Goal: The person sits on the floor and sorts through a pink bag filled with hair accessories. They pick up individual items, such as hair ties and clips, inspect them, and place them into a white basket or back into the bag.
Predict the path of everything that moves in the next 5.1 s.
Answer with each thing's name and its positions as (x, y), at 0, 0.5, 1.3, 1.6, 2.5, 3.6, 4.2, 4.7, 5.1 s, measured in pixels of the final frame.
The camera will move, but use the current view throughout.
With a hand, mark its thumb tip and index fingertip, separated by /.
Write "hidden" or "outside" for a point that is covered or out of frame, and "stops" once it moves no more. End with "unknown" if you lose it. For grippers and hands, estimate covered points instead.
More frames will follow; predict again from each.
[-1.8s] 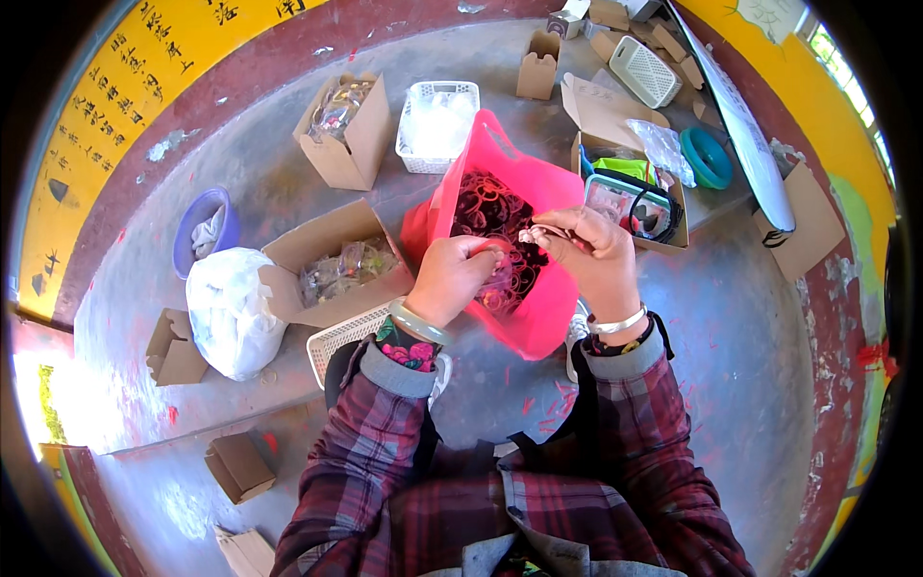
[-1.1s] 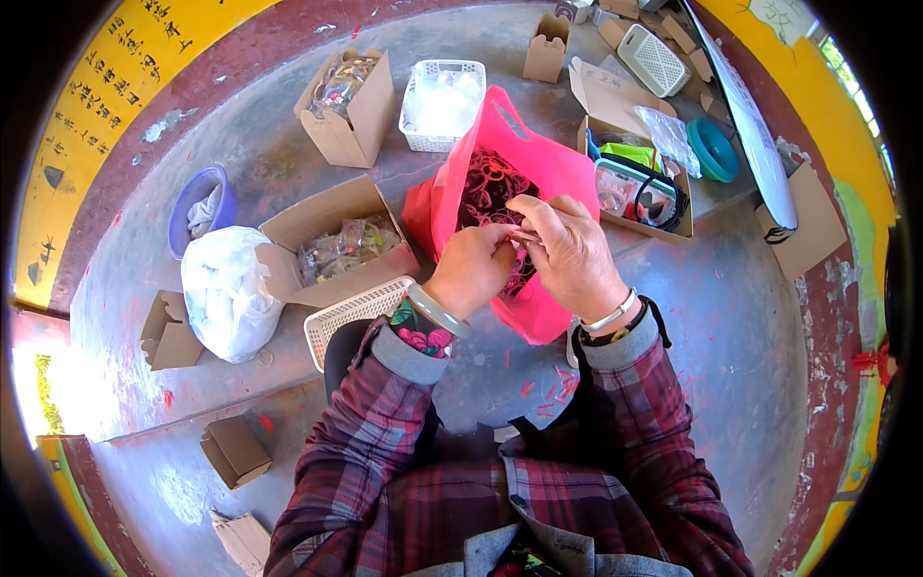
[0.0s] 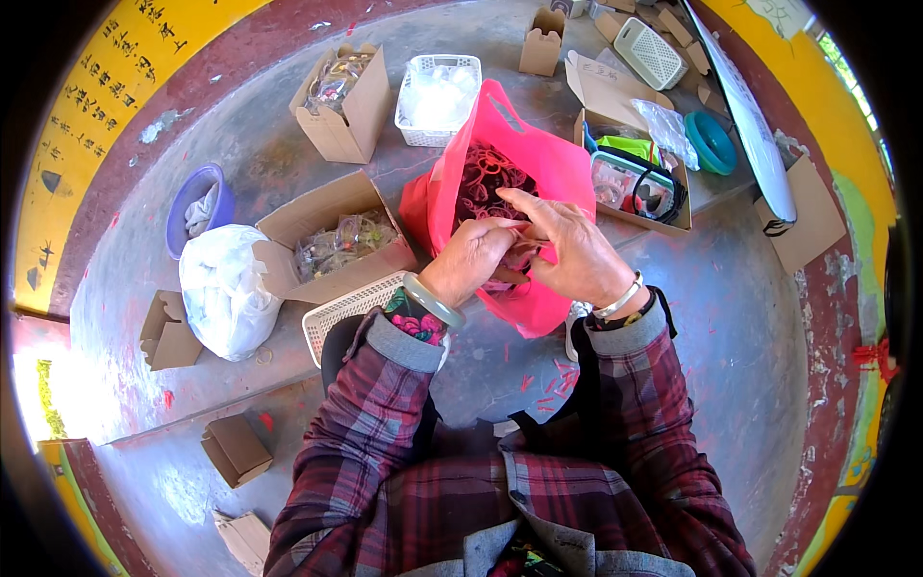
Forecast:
small clear plastic pouch: (515, 254) (496, 196) (469, 176) (457, 177) (465, 185) (452, 196) (521, 217) (520, 223) (521, 238)
pale pink hair ties: (529, 241) (549, 194) (506, 203) (496, 204) (497, 206) (487, 197) (524, 217) (520, 228) (521, 235)
left hand: (513, 232)/(538, 235) (472, 183)/(475, 172) (472, 188)/(487, 172) (482, 193)/(489, 177) (496, 202)/(501, 188) (475, 193)/(487, 176) (518, 218)/(511, 189) (519, 224)/(529, 221) (525, 231)/(534, 226)
right hand: (531, 254)/(509, 192) (561, 199)/(569, 159) (537, 202)/(529, 171) (536, 197)/(521, 174) (526, 204)/(521, 178) (509, 215)/(507, 205) (554, 210)/(556, 199) (553, 216)/(545, 194) (545, 230)/(532, 214)

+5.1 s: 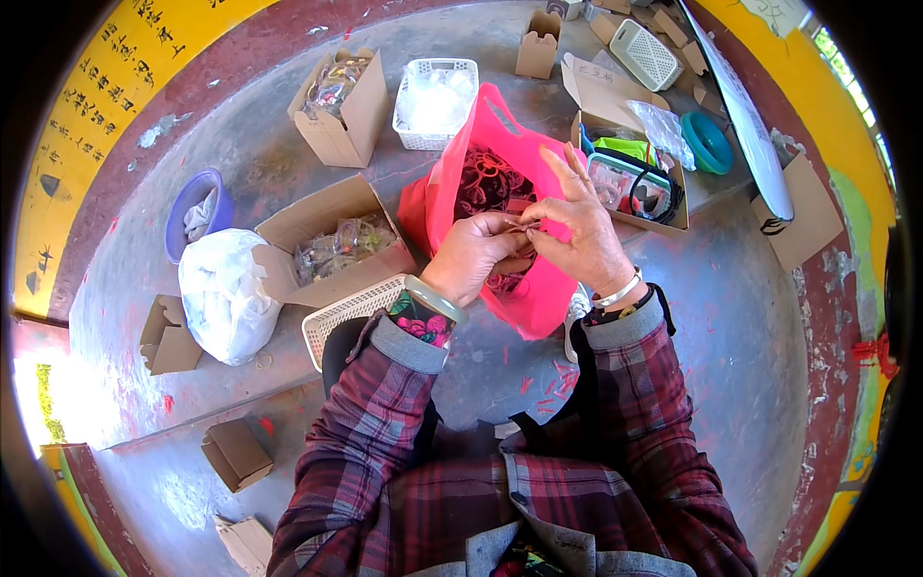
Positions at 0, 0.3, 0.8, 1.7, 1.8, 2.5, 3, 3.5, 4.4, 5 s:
small clear plastic pouch: (519, 239) (518, 241) (518, 247) (517, 225) (516, 225) (521, 220) (508, 218) (511, 233) (522, 253) (519, 258)
left hand: (524, 233)/(533, 227) (524, 233)/(533, 227) (525, 237)/(537, 232) (510, 221)/(518, 213) (509, 220)/(516, 215) (499, 206)/(515, 205) (493, 204)/(509, 203) (510, 217)/(527, 208) (520, 239)/(533, 229) (518, 242)/(528, 239)
right hand: (543, 231)/(530, 216) (546, 233)/(536, 222) (540, 239)/(533, 231) (525, 214)/(519, 202) (524, 215)/(520, 204) (540, 203)/(535, 203) (562, 190)/(559, 187) (527, 222)/(522, 205) (535, 244)/(536, 240) (532, 246)/(534, 243)

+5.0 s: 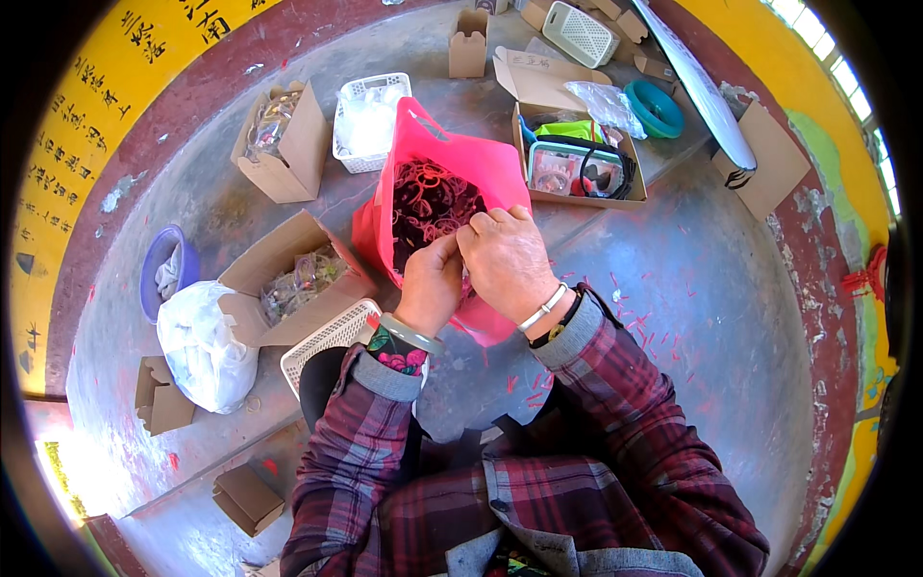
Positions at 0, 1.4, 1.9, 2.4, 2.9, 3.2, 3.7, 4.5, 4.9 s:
small clear plastic pouch: (464, 265) hidden hidden (466, 249) (462, 249) (463, 253) (463, 257) (464, 242) (457, 242)
thin red adhesive backing strip: hidden hidden hidden (462, 226) hidden hidden hidden (499, 203) (596, 212)
left hand: (461, 250)/(471, 245) (462, 252)/(473, 252) (465, 253)/(475, 251) (460, 236)/(471, 230) (460, 237)/(467, 223) (460, 241)/(470, 231) (463, 241)/(471, 229) (443, 225)/(461, 219) (436, 225)/(453, 220)
right hand: (474, 252)/(476, 248) (475, 250)/(475, 247) (476, 250)/(477, 247) (478, 229)/(472, 217) (473, 235)/(469, 225) (471, 245)/(472, 236) (471, 240)/(476, 238) (519, 194)/(513, 196) (605, 202)/(605, 204)

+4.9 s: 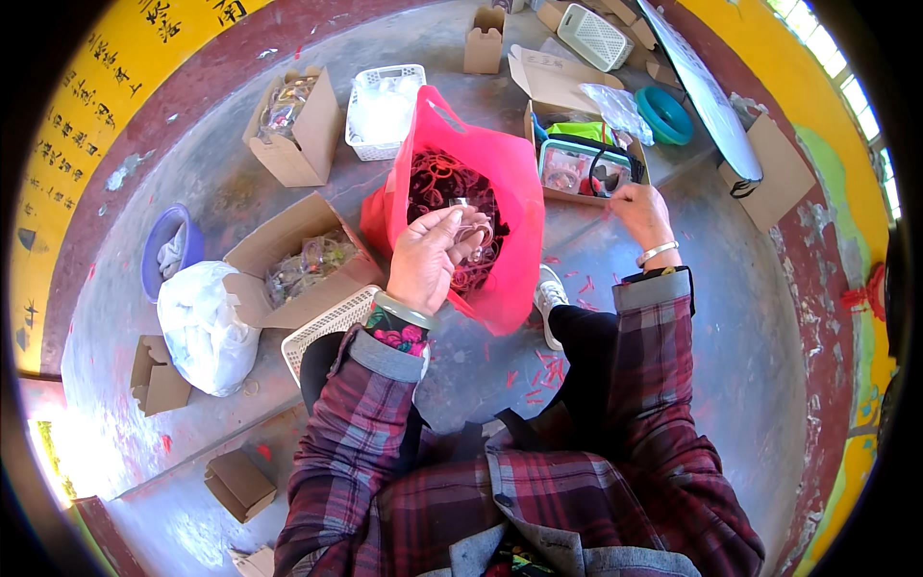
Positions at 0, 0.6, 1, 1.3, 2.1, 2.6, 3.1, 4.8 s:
small clear plastic pouch: (472, 229) (473, 230) (478, 231) (481, 232) (485, 232) (482, 233) (480, 237) (492, 238)
pale pink hair ties: (476, 232) (477, 233) (483, 234) (484, 235) (488, 236) (486, 235) (483, 237) (495, 239)
right hand: (615, 201)/(615, 203) (642, 223)/(641, 223) (645, 220)/(642, 221) (643, 232)/(644, 218) (669, 197)/(653, 196) (642, 181)/(638, 180) (516, 230)/(506, 209) (506, 223)/(503, 216)

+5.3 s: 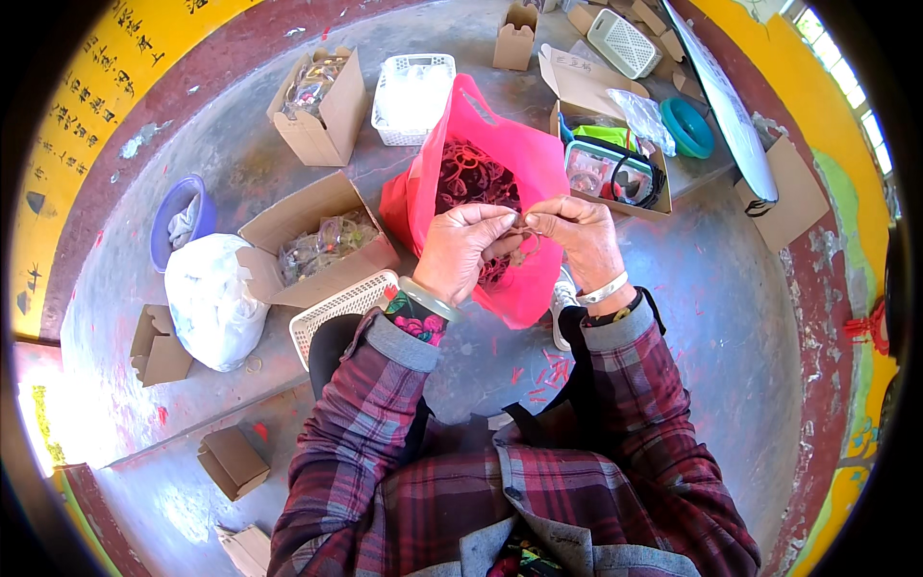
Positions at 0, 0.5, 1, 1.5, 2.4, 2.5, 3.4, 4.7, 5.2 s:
small clear plastic pouch: (519, 238) (520, 239) (518, 238) (519, 240) (503, 224) (508, 228) (513, 229) (523, 234) (522, 233)
pale pink hair ties: (522, 241) (523, 244) (521, 242) (524, 244) (506, 227) (511, 230) (516, 230) (527, 235) (526, 234)
left hand: (504, 217)/(513, 213) (502, 216)/(515, 212) (496, 213)/(509, 207) (503, 214)/(516, 215) (484, 202)/(494, 204) (490, 206)/(500, 207) (493, 206)/(506, 204) (508, 212)/(519, 215) (504, 212)/(516, 215)
right hand: (533, 220)/(528, 214) (534, 226)/(524, 210) (535, 226)/(526, 221) (534, 228)/(523, 224) (548, 206)/(540, 194) (532, 211)/(527, 201) (532, 211)/(532, 206) (528, 212)/(536, 220) (532, 215)/(546, 219)

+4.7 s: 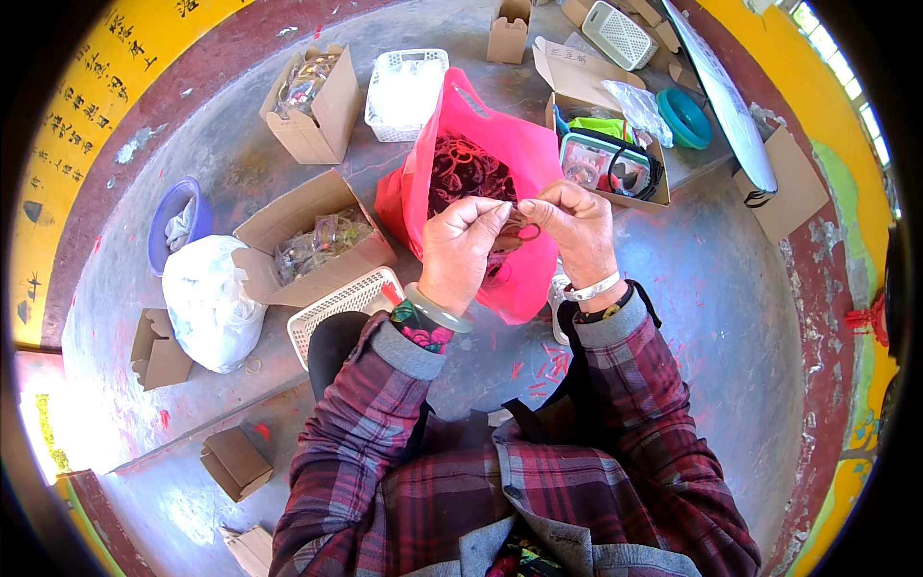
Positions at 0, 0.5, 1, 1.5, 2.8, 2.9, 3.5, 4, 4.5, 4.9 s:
small clear plastic pouch: (518, 228) (516, 227) (500, 221) (515, 216) (528, 226) (521, 220) (312, 211) hidden hidden hidden
pale pink hair ties: (522, 229) (521, 229) (505, 221) (517, 217) (526, 225) (521, 220) (312, 211) hidden hidden hidden
left hand: (502, 206)/(514, 209) (498, 207)/(510, 209) (482, 195)/(493, 199) (480, 193)/(498, 199) (506, 209)/(513, 207) (503, 210)/(509, 206) (300, 201)/(306, 197) (324, 205)/(330, 197) (321, 279)/(323, 274) (307, 317)/(305, 308)
right hand: (522, 206)/(531, 214) (527, 209)/(541, 213) (548, 191)/(536, 196) (540, 197)/(535, 200) (545, 193)/(547, 207) (543, 193)/(543, 203) (535, 184)/(520, 182) (514, 188)/(503, 192) (518, 195)/(508, 201) (522, 203)/(512, 209)

